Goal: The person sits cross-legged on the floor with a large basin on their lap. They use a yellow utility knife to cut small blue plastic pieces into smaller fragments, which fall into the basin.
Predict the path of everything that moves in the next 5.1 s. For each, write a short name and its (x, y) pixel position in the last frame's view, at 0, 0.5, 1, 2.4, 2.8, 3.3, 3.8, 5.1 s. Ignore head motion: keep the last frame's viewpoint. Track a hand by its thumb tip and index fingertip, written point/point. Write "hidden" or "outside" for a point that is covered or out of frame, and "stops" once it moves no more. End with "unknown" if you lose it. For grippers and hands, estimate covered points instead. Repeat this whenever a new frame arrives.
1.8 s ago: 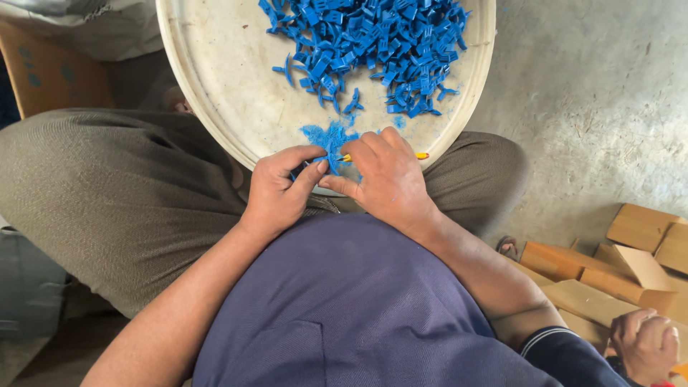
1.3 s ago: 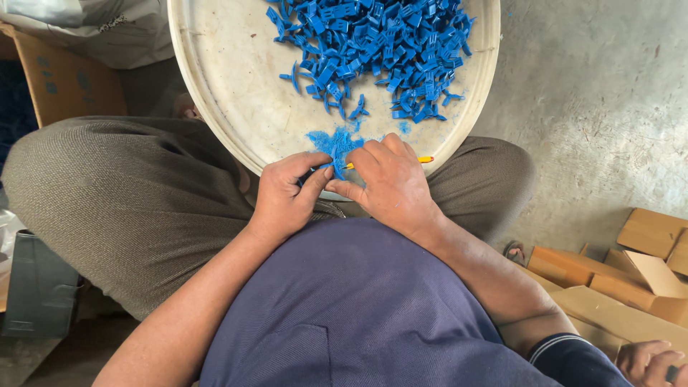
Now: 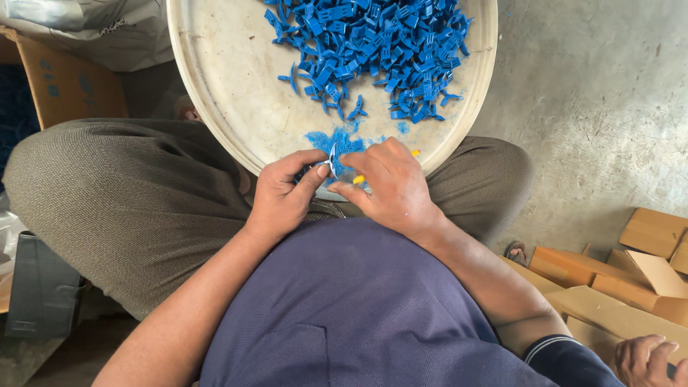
yellow utility knife: (385, 168) (371, 171) (355, 182) (376, 113) (364, 104) (369, 140) (359, 169) (358, 183)
small blue plastic clip: (332, 162) (336, 172) (344, 188) hidden hidden hidden hidden hidden
small blue plastic clip: (358, 109) (358, 109) (358, 109) (358, 109) (348, 129) (336, 155) (343, 177) (342, 183)
handful of blue plastic clips: (302, 175) (310, 183) (314, 194) (298, 169) (297, 184) (307, 190) (307, 192) (307, 199)
left hand: (326, 169)/(326, 159) (335, 183)/(340, 174) (338, 189)/(348, 191) (322, 167)/(311, 171) (297, 156)/(297, 164) (329, 161)/(336, 153) (333, 176)/(340, 179) (333, 180)/(340, 183)
right hand: (332, 189)/(344, 163) (343, 170)/(347, 167) (329, 207)/(358, 182) (359, 110)/(370, 110) (354, 106)/(366, 105) (345, 142)/(351, 144) (332, 195)/(350, 169) (327, 200)/(362, 183)

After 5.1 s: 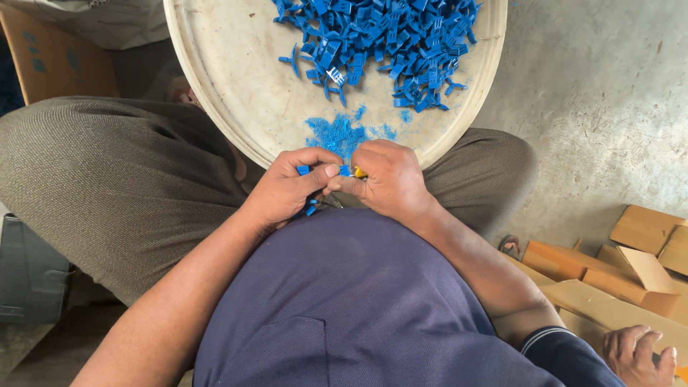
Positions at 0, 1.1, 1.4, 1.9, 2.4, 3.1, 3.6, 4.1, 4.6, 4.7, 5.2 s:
yellow utility knife: (360, 172) (362, 168) (377, 154) (364, 159) (357, 172) (357, 170) (360, 173) (373, 153) (350, 162) (350, 164) (357, 167)
small blue plastic clip: (344, 171) (344, 165) (339, 156) (340, 162) (345, 176) (348, 177) (345, 170) (334, 159) (338, 163) (339, 164) (334, 161)
handful of blue plastic clips: (307, 187) (306, 178) (303, 168) (303, 176) (307, 179) (309, 187) (308, 185) (299, 167) stops
left hand: (334, 168)/(342, 171) (334, 166)/(341, 166) (337, 169)/(336, 151) (333, 166)/(339, 165) (337, 174)/(342, 180) (338, 174)/(344, 179) (335, 165)/(342, 170) (329, 157)/(335, 153) (331, 162)/(335, 154) (330, 162)/(334, 153) (327, 156)/(328, 147)
right hand: (328, 188)/(364, 172) (331, 174)/(359, 172) (354, 158)/(356, 162) (335, 187)/(352, 155) (331, 193)/(360, 174) (330, 194)/(359, 175) (332, 185)/(361, 174) (344, 170)/(352, 143) (323, 185)/(355, 166) stops

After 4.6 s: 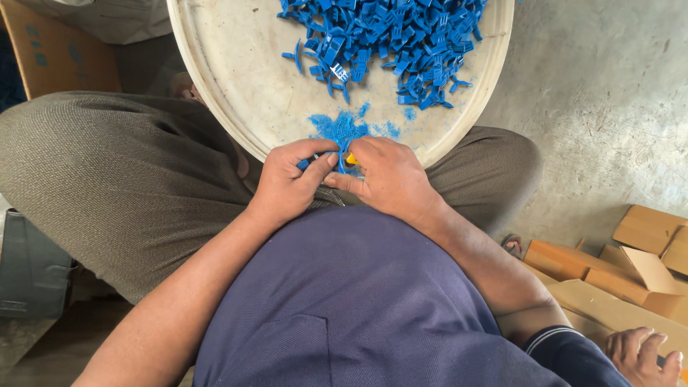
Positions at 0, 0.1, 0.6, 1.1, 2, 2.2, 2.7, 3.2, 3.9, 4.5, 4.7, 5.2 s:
yellow utility knife: (353, 159) (352, 162) (359, 164) (393, 152) (396, 150) (365, 157) (373, 153) (383, 142) (376, 142) (367, 149) stops
handful of blue plastic clips: (304, 166) (304, 165) (301, 162) (306, 164) (303, 162) (306, 164) (303, 162) (296, 160) (317, 174) stops
left hand: (334, 159)/(338, 151) (333, 159)/(337, 151) (330, 153)/(331, 144) (333, 156)/(333, 147) (331, 154)/(330, 143) (332, 155)/(331, 143) (330, 151)/(328, 141) (318, 139)/(325, 138) (342, 173)/(347, 159) (335, 175)/(346, 163) stops
right hand: (326, 182)/(358, 163) (326, 183)/(357, 165) (329, 180)/(362, 165) (337, 177)/(357, 152) (338, 172)/(358, 148) (341, 166)/(350, 146) (355, 154)/(363, 152) (365, 142)/(369, 141) (352, 174)/(360, 139) (336, 188)/(359, 147) stops

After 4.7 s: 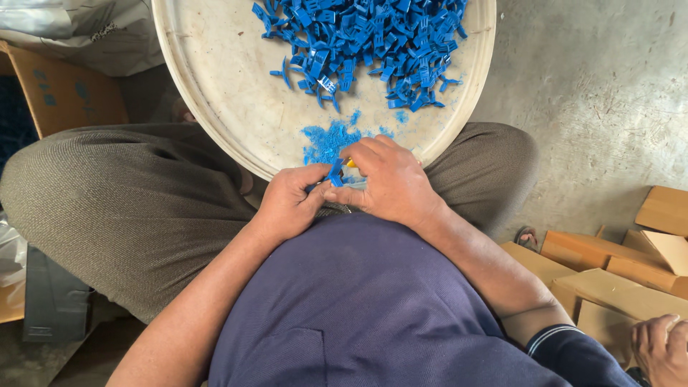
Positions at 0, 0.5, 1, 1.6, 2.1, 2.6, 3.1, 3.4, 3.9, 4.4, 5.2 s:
yellow utility knife: (353, 162) (353, 157) (352, 156) (350, 158) (352, 157) (351, 162) (347, 162) (347, 170) (349, 176) (348, 174) (355, 165)
left hand: (329, 186)/(338, 174) (329, 186)/(337, 176) (332, 188)/(336, 177) (330, 187)/(335, 176) (333, 188)/(336, 175) (333, 186)/(336, 173) (332, 183)/(336, 171) (329, 181)/(335, 167) (324, 181)/(331, 160) (322, 182)/(330, 160) (325, 170)/(322, 162)
right hand: (325, 198)/(345, 156) (325, 198)/(345, 154) (325, 198)/(346, 155) (324, 198)/(347, 158) (322, 197)/(344, 156) (325, 194)/(348, 167) (321, 192)/(350, 162) (324, 193)/(351, 176) (325, 188)/(349, 182) (323, 189)/(350, 180) (330, 182)/(339, 161)

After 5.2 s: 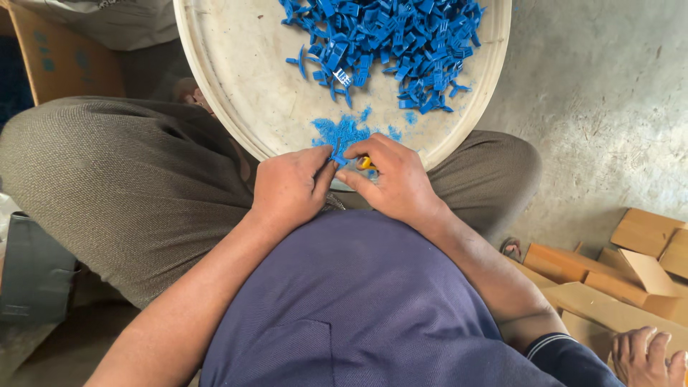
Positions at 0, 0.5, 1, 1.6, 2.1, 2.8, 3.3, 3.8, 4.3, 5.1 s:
yellow utility knife: (367, 162) (377, 172) (372, 163) (373, 158) (391, 148) (361, 110) (374, 166) (374, 159) (365, 169) (359, 184)
small blue plastic clip: (347, 96) (347, 96) (347, 96) (347, 96) (347, 96) (346, 101) (327, 145) (328, 154) (348, 181) (351, 186)
handful of blue plastic clips: hidden (314, 176) hidden hidden (300, 181) (298, 172) (307, 178) (303, 176) (314, 197) (311, 202)
left hand: (335, 165)/(332, 156) (342, 169)/(342, 148) (336, 172)/(341, 155) (339, 169)/(341, 155) (308, 137)/(320, 130) (314, 155)/(310, 148) (328, 145)/(335, 155) (330, 153)/(337, 154) (342, 183)/(350, 188) (343, 186)/(348, 194)
right hand: (340, 176)/(350, 157) (358, 157)/(355, 164) (352, 167)/(358, 168) (353, 166)/(350, 165) (363, 143)/(368, 137) (347, 111)/(362, 107) (347, 176)/(336, 168) (353, 178)/(355, 144) (337, 200)/(358, 169) (333, 204)/(366, 188)

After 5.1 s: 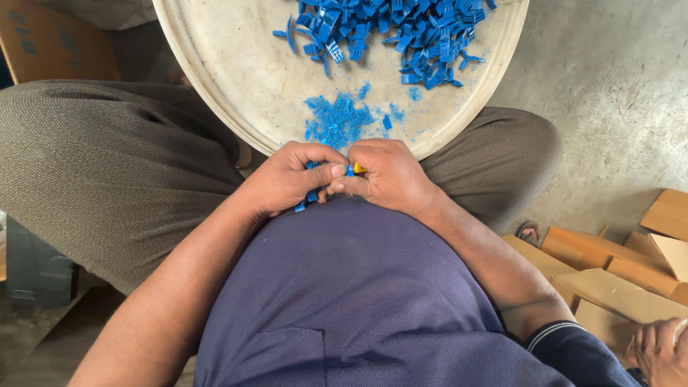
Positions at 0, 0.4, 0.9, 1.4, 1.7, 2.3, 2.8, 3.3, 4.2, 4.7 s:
yellow utility knife: (358, 168) (362, 166) (373, 140) (366, 148) (358, 158) (361, 158) (363, 165) (384, 141) (350, 151) (356, 162)
small blue plastic clip: (349, 171) (347, 161) (332, 141) (341, 156) (348, 163) (352, 163) (353, 163) (339, 151) stops
handful of blue plastic clips: (308, 188) (311, 183) (302, 164) (309, 169) (310, 168) (312, 179) (312, 180) (308, 176) (304, 157) (304, 156)
left hand: (340, 171)/(347, 179) (338, 159)/(345, 166) (330, 149)/(331, 139) (334, 156)/(340, 159) (337, 162)/(341, 166) (340, 161)/(347, 165) (341, 161)/(349, 165) (330, 145)/(342, 143) (333, 149)/(334, 143) (332, 150)/(332, 142)
right hand: (330, 190)/(366, 172) (331, 179)/(366, 167) (350, 149)/(354, 155) (339, 177)/(358, 150) (332, 180)/(367, 159) (331, 181)/(367, 162) (332, 181)/(360, 164) (354, 143)/(355, 141) (323, 174)/(357, 155) (324, 174)/(361, 166)

